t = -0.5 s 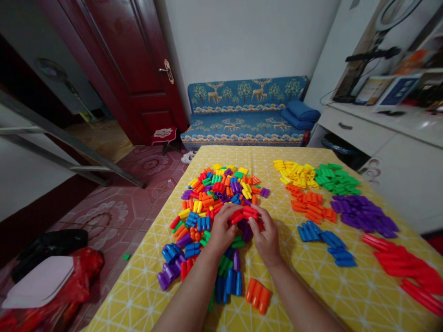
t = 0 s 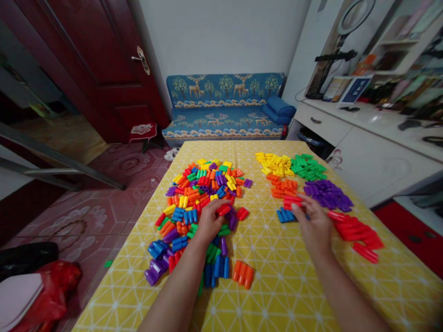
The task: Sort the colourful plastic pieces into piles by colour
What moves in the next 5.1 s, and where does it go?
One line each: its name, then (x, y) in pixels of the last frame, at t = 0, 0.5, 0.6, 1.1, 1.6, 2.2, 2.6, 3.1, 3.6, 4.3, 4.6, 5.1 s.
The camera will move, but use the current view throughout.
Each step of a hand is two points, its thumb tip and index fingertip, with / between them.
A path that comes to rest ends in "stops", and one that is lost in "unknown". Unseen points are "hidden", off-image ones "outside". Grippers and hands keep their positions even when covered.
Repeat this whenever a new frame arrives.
red plastic pieces: (293, 201) (360, 221) hidden hidden hidden hidden hidden hidden hidden hidden hidden hidden
red plastic piece: (224, 209) (224, 210) (224, 210) (228, 211) (244, 211) (347, 223) (338, 222) hidden hidden hidden hidden hidden
heap of mixed-colour plastic pieces: (197, 207) (197, 207) (197, 207) (197, 207) (197, 207) (197, 207) (197, 207) (204, 211) (201, 209) (207, 204) (210, 203) (208, 206)
orange three-tube piece: (243, 274) (243, 274) (243, 274) (243, 274) (243, 274) (243, 274) (243, 274) (228, 252) (229, 226) stops
left hand: (221, 217)/(232, 203) (221, 217)/(232, 203) (222, 217)/(232, 203) (228, 217)/(229, 196) (230, 215)/(232, 202) (228, 211)/(233, 209) (229, 210)/(233, 209) (170, 182)/(195, 178) (184, 270)/(163, 235) (179, 185)/(173, 173) (196, 181)/(192, 172) (227, 194)/(222, 179)
right hand: (294, 205)/(298, 196) (353, 214)/(356, 216) (353, 212)/(356, 211) (234, 220)/(232, 202) (244, 215)/(245, 203) (335, 222)/(342, 208) (323, 217)/(323, 207) (221, 255)/(219, 224) (228, 208)/(240, 189) (239, 189)/(247, 179) (231, 192)/(241, 180) (227, 198)/(228, 184)

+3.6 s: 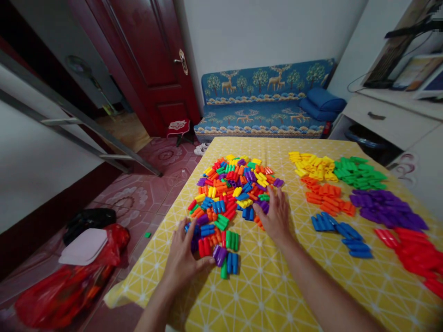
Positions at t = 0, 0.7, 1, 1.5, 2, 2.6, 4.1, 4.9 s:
heap of mixed-colour plastic pieces: (228, 201) (234, 197) stops
yellow plastic pieces: hidden (261, 176) (261, 176) (261, 176) (262, 176) (266, 185) (258, 199) (311, 159)
left hand: (210, 253)/(195, 218) (211, 176)/(205, 165) (225, 174)/(221, 166) (255, 191)/(251, 175) (253, 196)/(252, 182) (253, 197)/(249, 178) (254, 192)/(254, 188) (250, 191)/(252, 188)
right hand: (255, 205)/(269, 188) (269, 187)/(278, 179) (260, 190)/(271, 179) (255, 195)/(257, 181) (264, 184)/(267, 168) (264, 186)/(264, 180) (252, 203)/(252, 190) (302, 154)/(320, 144)

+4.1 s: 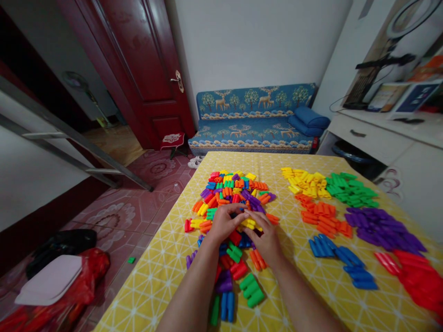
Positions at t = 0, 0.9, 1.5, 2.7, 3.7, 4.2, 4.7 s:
yellow plastic pieces: (252, 224) (304, 177) hidden hidden hidden hidden hidden
purple plastic pieces: (253, 202) (253, 202) (257, 215) (384, 215) hidden hidden hidden
right hand: (246, 226)/(245, 211) (295, 172)/(311, 161) (258, 216)/(255, 206) (373, 215)/(377, 212) unknown

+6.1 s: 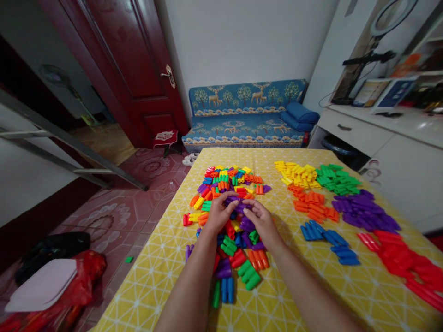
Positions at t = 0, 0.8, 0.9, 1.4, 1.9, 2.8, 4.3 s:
purple plastic pieces: (239, 205) (242, 208) (241, 208) (249, 208) (401, 209) hidden hidden
orange plastic pieces: hidden hidden hidden hidden (271, 224) (271, 223) (240, 220)
right hand: (243, 210)/(243, 202) (250, 208)/(247, 200) (247, 208)/(244, 199) (250, 207)/(248, 199) (391, 205)/(399, 208) (268, 233)/(266, 215) (243, 218)/(244, 214)

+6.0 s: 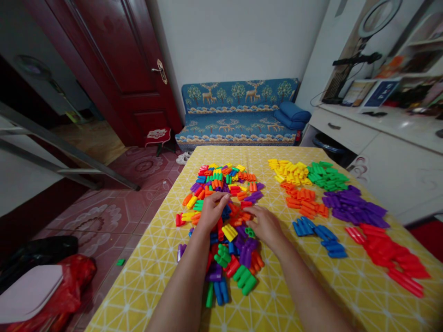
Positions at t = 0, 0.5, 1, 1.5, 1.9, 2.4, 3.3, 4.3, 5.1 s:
orange plastic pieces: (239, 217) (240, 216) (242, 215) (324, 196) (314, 199) (314, 199) hidden hidden hidden
red three-tube piece: (256, 215) (263, 223) (263, 223) (263, 223) (263, 223) (263, 223) (262, 222) (262, 227) (262, 227)
purple plastic pieces: (254, 196) (254, 196) (254, 196) (254, 196) (254, 196) (254, 196) (254, 196) (252, 198) (329, 179)
right hand: (251, 220)/(243, 211) (231, 219)/(228, 204) (245, 198)/(242, 196) (351, 195)/(333, 188) (360, 199)/(330, 185) (366, 202)/(344, 183) (259, 218)/(254, 209) (252, 201)/(249, 193) (332, 177)/(332, 174)

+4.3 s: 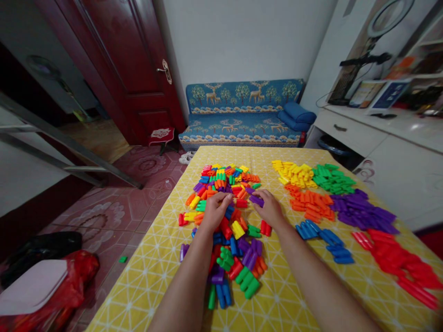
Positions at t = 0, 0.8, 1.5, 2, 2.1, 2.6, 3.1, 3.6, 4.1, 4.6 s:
purple plastic pieces: (257, 200) (336, 182) (365, 198) hidden hidden hidden hidden hidden hidden hidden
small purple plastic piece: (264, 188) (264, 188) (264, 188) (264, 188) (264, 188) (252, 191) (269, 209) (367, 206) hidden hidden
yellow plastic piece: (237, 230) (237, 230) (237, 230) (237, 230) (237, 230) (237, 230) (237, 230) (237, 230) (237, 230) (234, 209)
left hand: (232, 196)/(235, 198) (232, 196)/(235, 198) (232, 196)/(235, 198) (232, 197)/(235, 198) (232, 196)/(235, 198) (232, 197)/(234, 198) (232, 196)/(235, 198) (232, 196)/(235, 198) (224, 192)/(229, 194) (211, 173)/(221, 178)
right hand: (255, 202)/(252, 195) (339, 180)/(338, 177) (365, 196)/(370, 194) (347, 215)/(343, 210) (339, 212)/(335, 208) (255, 199)/(246, 187) (269, 208)/(265, 206) (355, 201)/(353, 199) (237, 249)/(244, 216) (239, 213)/(244, 201)

